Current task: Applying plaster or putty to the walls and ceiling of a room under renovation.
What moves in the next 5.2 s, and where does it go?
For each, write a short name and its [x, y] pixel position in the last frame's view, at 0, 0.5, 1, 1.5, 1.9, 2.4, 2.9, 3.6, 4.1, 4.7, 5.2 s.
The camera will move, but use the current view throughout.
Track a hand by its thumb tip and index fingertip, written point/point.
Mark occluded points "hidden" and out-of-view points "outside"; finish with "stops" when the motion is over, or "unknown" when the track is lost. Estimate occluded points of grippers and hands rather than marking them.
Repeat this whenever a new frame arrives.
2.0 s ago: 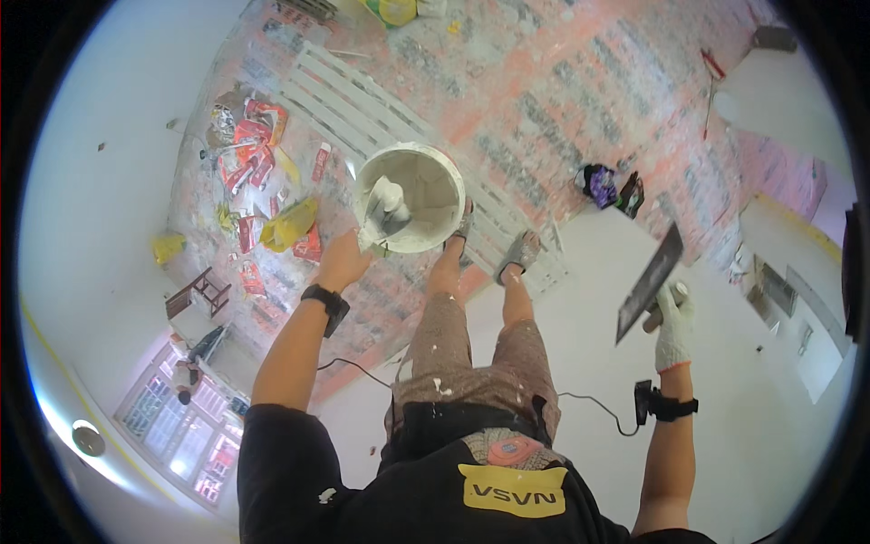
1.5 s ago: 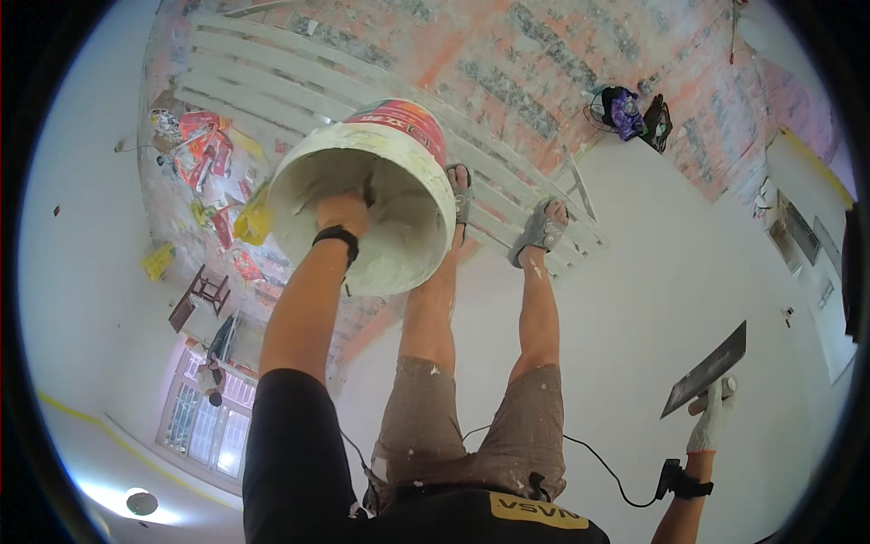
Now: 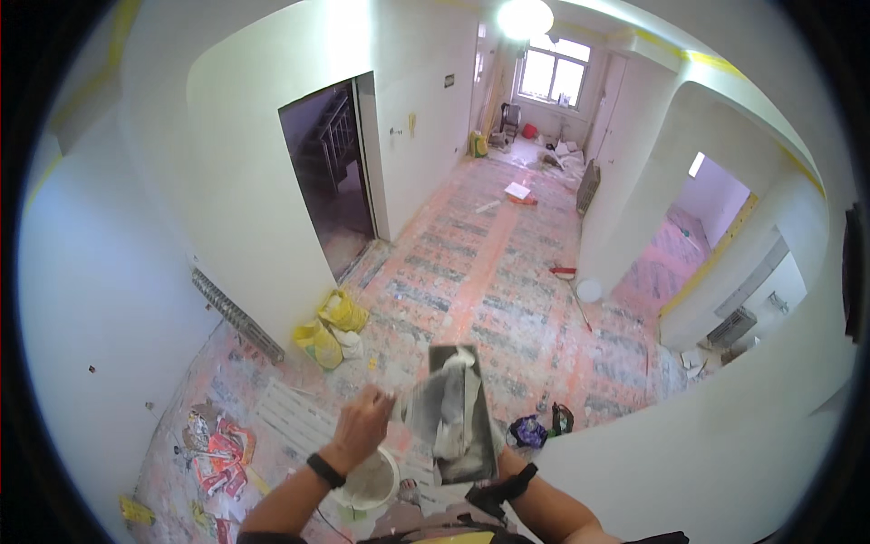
rectangular steel plastering trowel: [462, 413] [570, 379] [609, 338] [806, 258] [836, 212] [816, 152] outside [248, 12] outside [835, 215] [829, 267]
wide metal putty knife: [421, 405] [501, 301] [456, 325] [343, 381] hidden hidden hidden hidden hidden hidden hidden
left hand: [385, 402]/[394, 389] [458, 366]/[453, 339] [423, 377]/[426, 354] [350, 430]/[348, 425] [309, 461]/[299, 455] [355, 520]/[347, 517] [363, 527]/[358, 526] [325, 517]/[323, 519] [331, 517]/[329, 519] [315, 490]/[309, 488] [328, 462]/[323, 457]
right hand: [478, 404]/[457, 399] [579, 388]/[558, 382] [631, 331]/[612, 316] [810, 290]/[791, 298] [824, 226]/[821, 240] [797, 165]/[792, 177] outside [239, 49]/[252, 39] [327, 32]/[335, 2] [793, 190]/[808, 177] [801, 290]/[810, 285]

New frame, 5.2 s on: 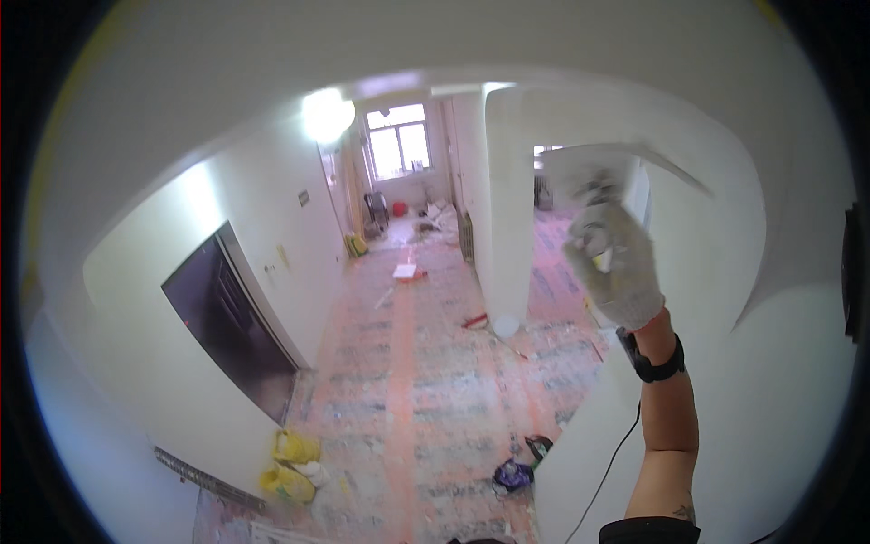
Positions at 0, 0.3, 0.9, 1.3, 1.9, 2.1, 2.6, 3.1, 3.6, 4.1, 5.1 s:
rectangular steel plastering trowel: [608, 174] [500, 345] [416, 359] [438, 413] [573, 144] [582, 104] [254, 155] [104, 246] [91, 259] [187, 189] [478, 309]
wide metal putty knife: hidden [295, 513] [384, 447] [373, 453] [266, 470] [236, 497] [251, 531] outside outside [231, 514] [370, 461]
left hand: outside outside [400, 497]/[385, 496] [380, 504]/[372, 502] [297, 513]/[295, 524] [265, 530]/[271, 540] outside outside outside outside [386, 506]/[376, 510]
right hand: [576, 237]/[584, 221] [513, 342]/[512, 334] [424, 360]/[415, 350] [444, 400]/[443, 394] [542, 195]/[561, 191] [551, 150]/[569, 152] [251, 211]/[262, 205] [113, 275]/[119, 268] [100, 293]/[96, 281] [182, 249]/[177, 231] [512, 302]/[511, 285]

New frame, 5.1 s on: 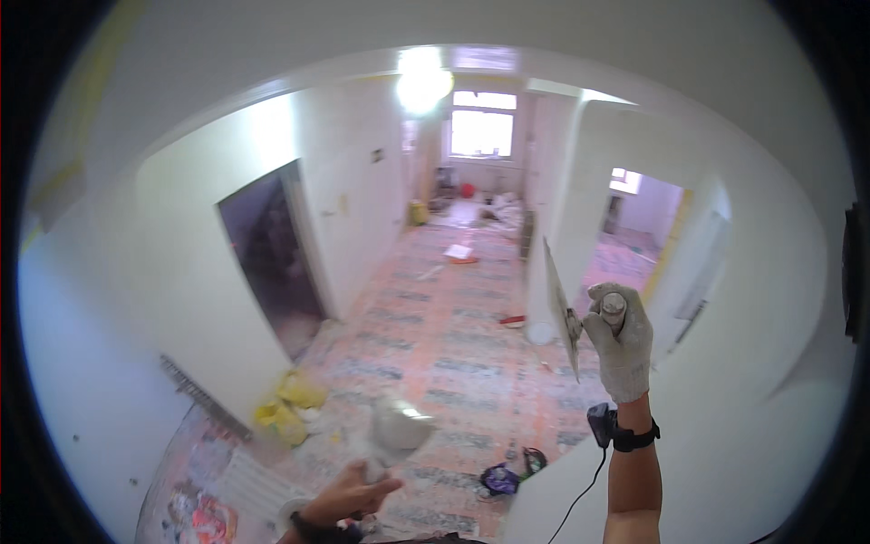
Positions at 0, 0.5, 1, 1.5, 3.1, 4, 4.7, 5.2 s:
rectangular steel plastering trowel: [563, 310] [437, 426] [364, 436] [297, 388] [545, 229] [467, 86] [168, 150] [131, 179]
wide metal putty knife: [396, 432] [372, 409] [319, 428] [251, 472] [308, 424] [277, 452] [195, 469] [188, 464]
left hand: [398, 482]/[384, 484] [380, 456]/[367, 440] [287, 459]/[282, 449] [275, 508]/[265, 505] [322, 463]/[312, 465] [290, 485]/[281, 493] [217, 493]/[217, 503] [205, 478]/[204, 490]
right hand: [597, 312]/[601, 295] [429, 398]/[418, 386] [352, 423]/[341, 443] [285, 399]/[286, 410] [534, 265]/[544, 272] [432, 144]/[457, 142] [173, 181]/[181, 172] [138, 206]/[143, 195]

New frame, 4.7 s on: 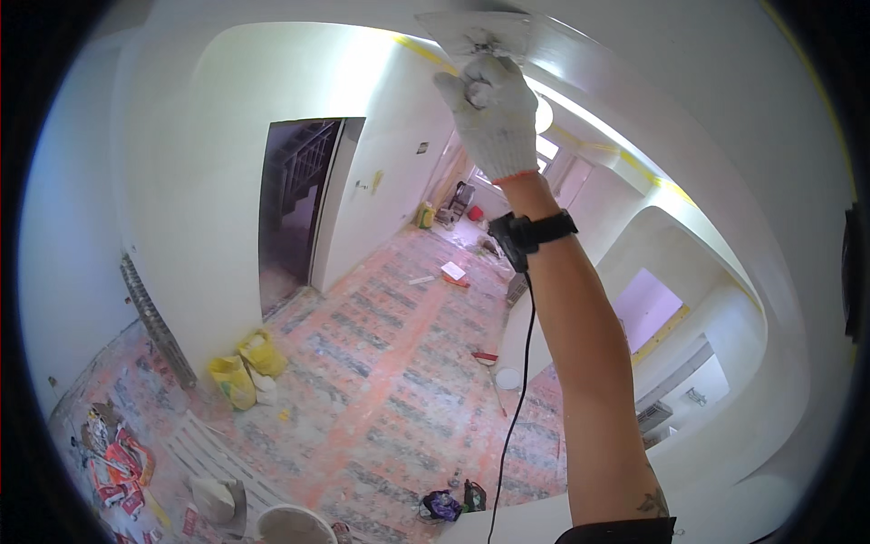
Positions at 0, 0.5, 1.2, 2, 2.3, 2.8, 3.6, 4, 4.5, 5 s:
rectangular steel plastering trowel: [476, 37] [314, 12] [685, 169] [798, 420] [713, 411] [619, 498] [651, 481] [753, 436] [771, 421] [797, 369]
wide metal putty knife: [219, 505] [195, 485] [266, 460] [493, 463] [563, 477] [615, 469] [535, 436] [457, 397] [434, 433] [374, 441]
left hand: outside [227, 513]/[225, 528] [290, 506]/[283, 522] [484, 502]/[475, 507] [556, 520]/[542, 516] [605, 513]/[591, 505] [504, 432]/[518, 428] [413, 439]/[411, 433] [404, 485]/[407, 479] [352, 511]/[352, 506]
right hand: [438, 84]/[465, 85] [290, 63]/[313, 53] [604, 184]/[636, 161] [779, 404]/[785, 405] [714, 431]/[720, 426] [631, 479]/[626, 469] [660, 487]/[657, 469] [747, 438]/[750, 432] [765, 415]/[766, 419] [787, 363]/[791, 367]

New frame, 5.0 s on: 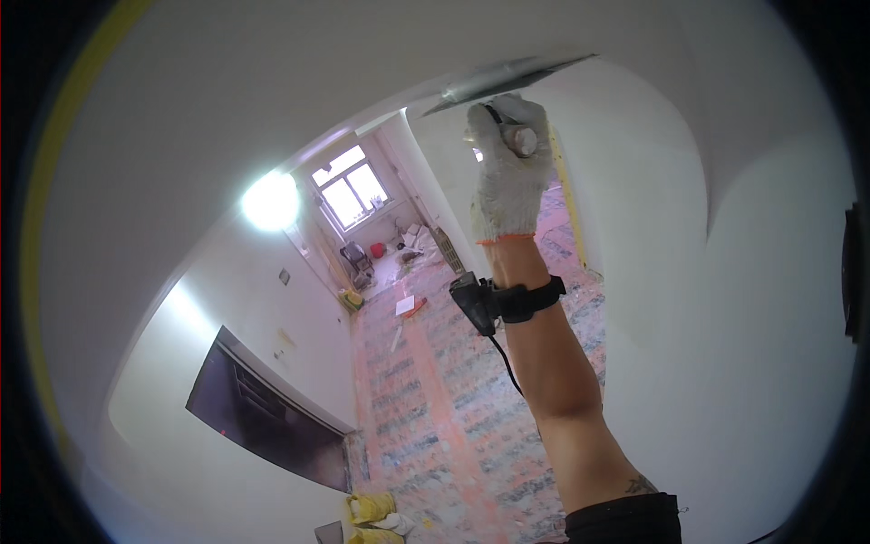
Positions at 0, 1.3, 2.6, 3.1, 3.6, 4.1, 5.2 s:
rectangular steel plastering trowel: [508, 83] [651, 399] [589, 119] [374, 191] [690, 196] [628, 130] [501, 412]
wide metal putty knife: [329, 533] [470, 492] [519, 494] [508, 502] [512, 505] [523, 498] [492, 512]
left hand: outside [460, 534]/[459, 526] [516, 528]/[509, 530] [503, 536]/[502, 532] [511, 537]/[501, 537] [523, 531]/[517, 531] outside
right hand: [472, 117]/[489, 104] [638, 404]/[640, 404] [608, 197]/[611, 166] [496, 277]/[462, 235] [688, 249]/[691, 225] [635, 193]/[633, 168] [521, 434]/[521, 408]

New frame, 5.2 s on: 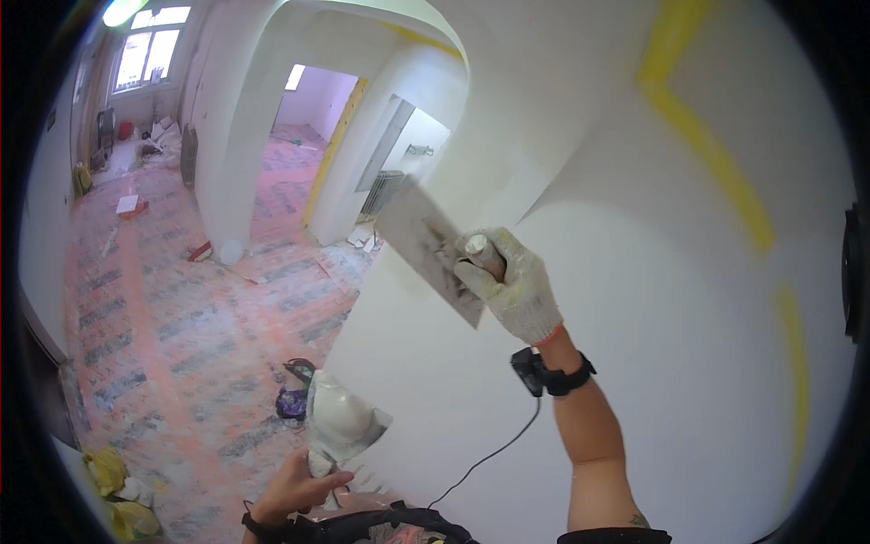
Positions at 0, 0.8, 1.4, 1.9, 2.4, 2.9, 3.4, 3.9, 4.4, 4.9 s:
rectangular steel plastering trowel: [432, 252] [373, 360] [427, 319] [380, 384] [504, 262] [535, 210] [590, 205] [521, 361] [488, 298] [503, 269]
wide metal putty knife: [340, 424] [376, 354] [281, 385] [342, 381] [316, 440] [303, 478] [303, 479] [278, 518] [252, 537] [262, 527]
left hand: [351, 476]/[341, 473] [324, 376]/[325, 352] [302, 438]/[280, 430] [356, 439]/[335, 419] [331, 491]/[320, 493] [315, 511]/[304, 529] [311, 519]/[300, 524] outside outside outside
right hand: [463, 270]/[463, 245] [364, 354]/[345, 363] [437, 305]/[406, 298] [376, 361]/[375, 358] [466, 282]/[472, 273] [504, 237]/[514, 225] [541, 244]/[548, 221] [497, 372]/[502, 354] [465, 322]/[468, 311] [460, 308]/[467, 291]

